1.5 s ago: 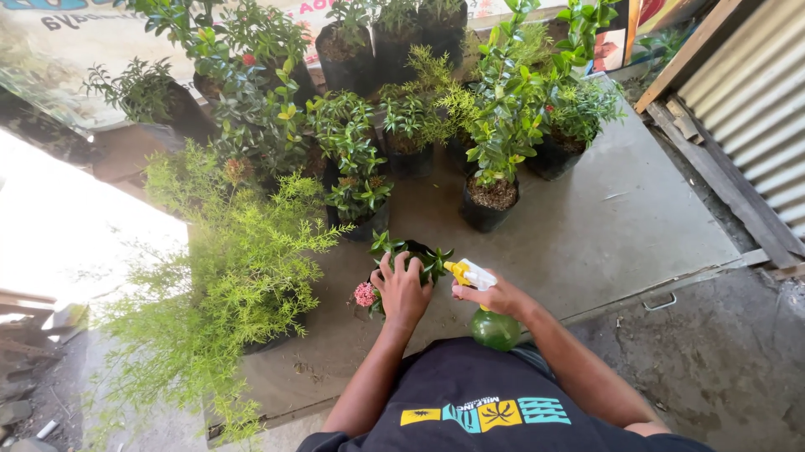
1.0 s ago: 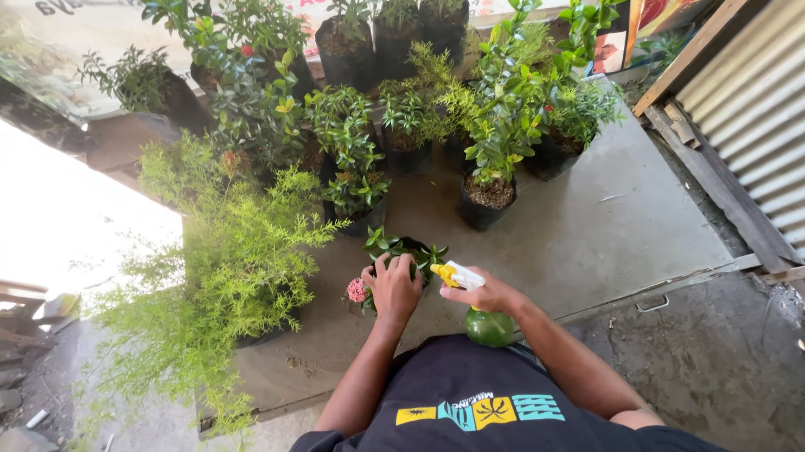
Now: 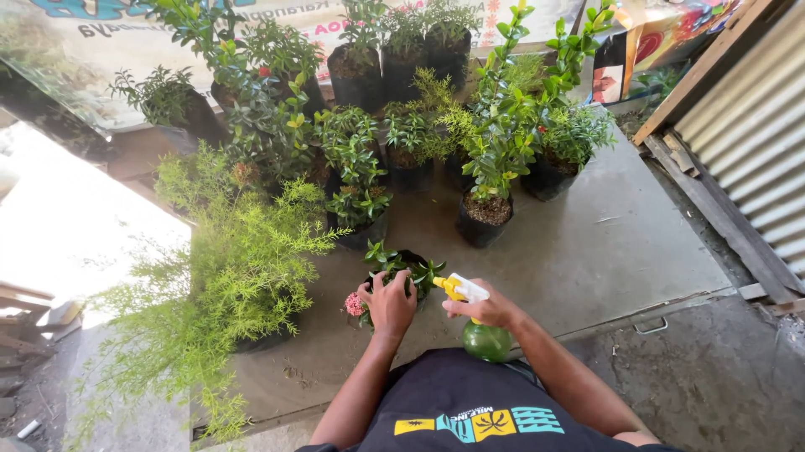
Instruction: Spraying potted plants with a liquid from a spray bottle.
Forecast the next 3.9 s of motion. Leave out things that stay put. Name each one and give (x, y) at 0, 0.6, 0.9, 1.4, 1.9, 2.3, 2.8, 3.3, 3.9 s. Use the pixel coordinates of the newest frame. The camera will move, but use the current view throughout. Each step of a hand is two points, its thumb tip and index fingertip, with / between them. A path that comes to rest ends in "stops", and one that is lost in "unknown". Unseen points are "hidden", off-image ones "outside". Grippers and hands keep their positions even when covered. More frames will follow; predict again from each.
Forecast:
green spray bottle with white and yellow nozzle: (478, 321) (479, 328) (476, 334) (486, 321) (502, 324) (503, 317) (493, 326) stops
left hand: (411, 283)/(407, 273) (411, 284)/(409, 275) (410, 286)/(408, 275) (414, 283)/(411, 272) (424, 298)/(414, 280) (425, 299)/(421, 292) (425, 291)/(417, 288) (427, 296)/(417, 293) (426, 298)/(417, 294)
right hand: (446, 308)/(448, 307) (446, 315)/(447, 312) (447, 321)/(447, 321) (456, 309)/(452, 302) (472, 312)/(464, 306) (473, 317)/(460, 299) (469, 313)/(458, 305) (466, 317)/(468, 315) (465, 317)/(468, 313)

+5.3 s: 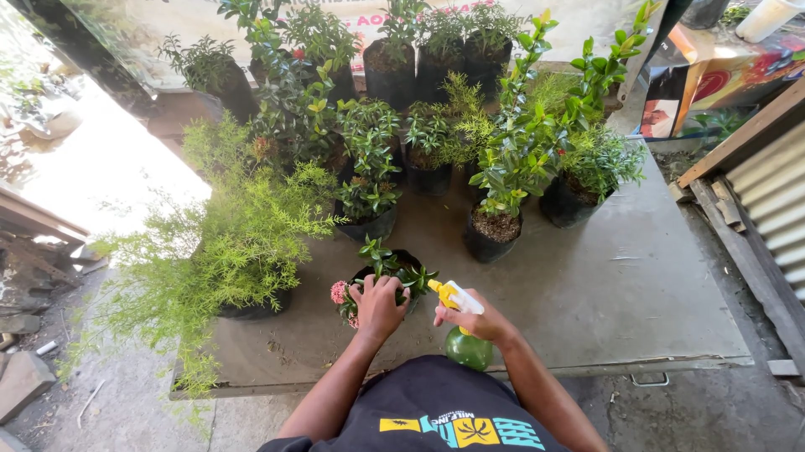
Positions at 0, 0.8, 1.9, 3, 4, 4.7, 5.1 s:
right hand: (438, 311)/(440, 313) (434, 316)/(436, 317) (436, 315)/(435, 314) (440, 313)/(439, 315) (438, 308)/(432, 297) (431, 309)/(440, 313) (429, 312)/(432, 310)

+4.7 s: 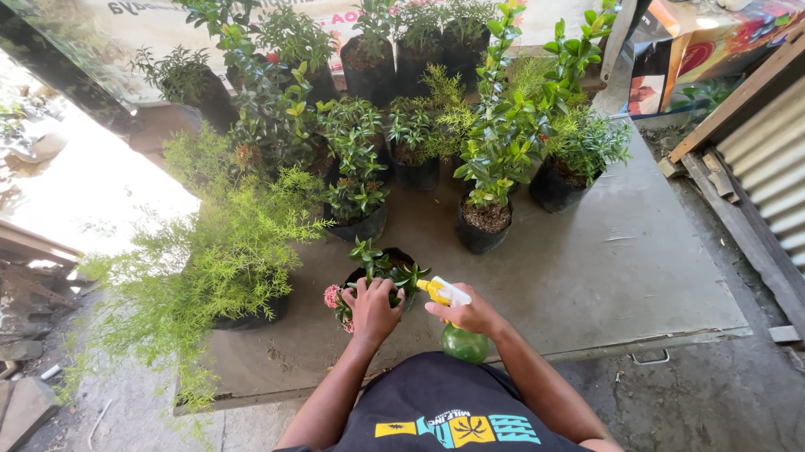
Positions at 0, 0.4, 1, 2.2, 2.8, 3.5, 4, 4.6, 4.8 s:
right hand: (427, 308)/(436, 311) (425, 310)/(428, 308) (428, 313)/(428, 307) (428, 309)/(430, 314) (428, 311)/(428, 312) (431, 313)/(420, 296) (425, 302)/(421, 306) (423, 311)/(424, 316) (426, 312)/(425, 314)

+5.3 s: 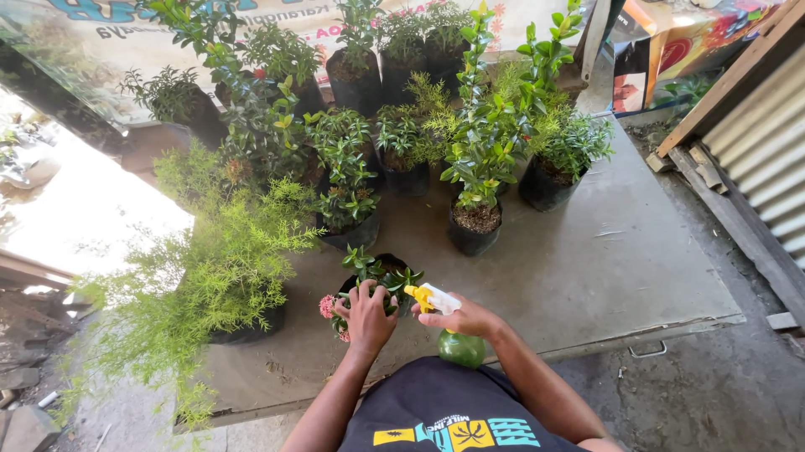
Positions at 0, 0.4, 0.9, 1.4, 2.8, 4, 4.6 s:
right hand: (423, 318)/(416, 309) (421, 321)/(422, 317) (422, 326)/(418, 317) (420, 325)/(423, 323) stops

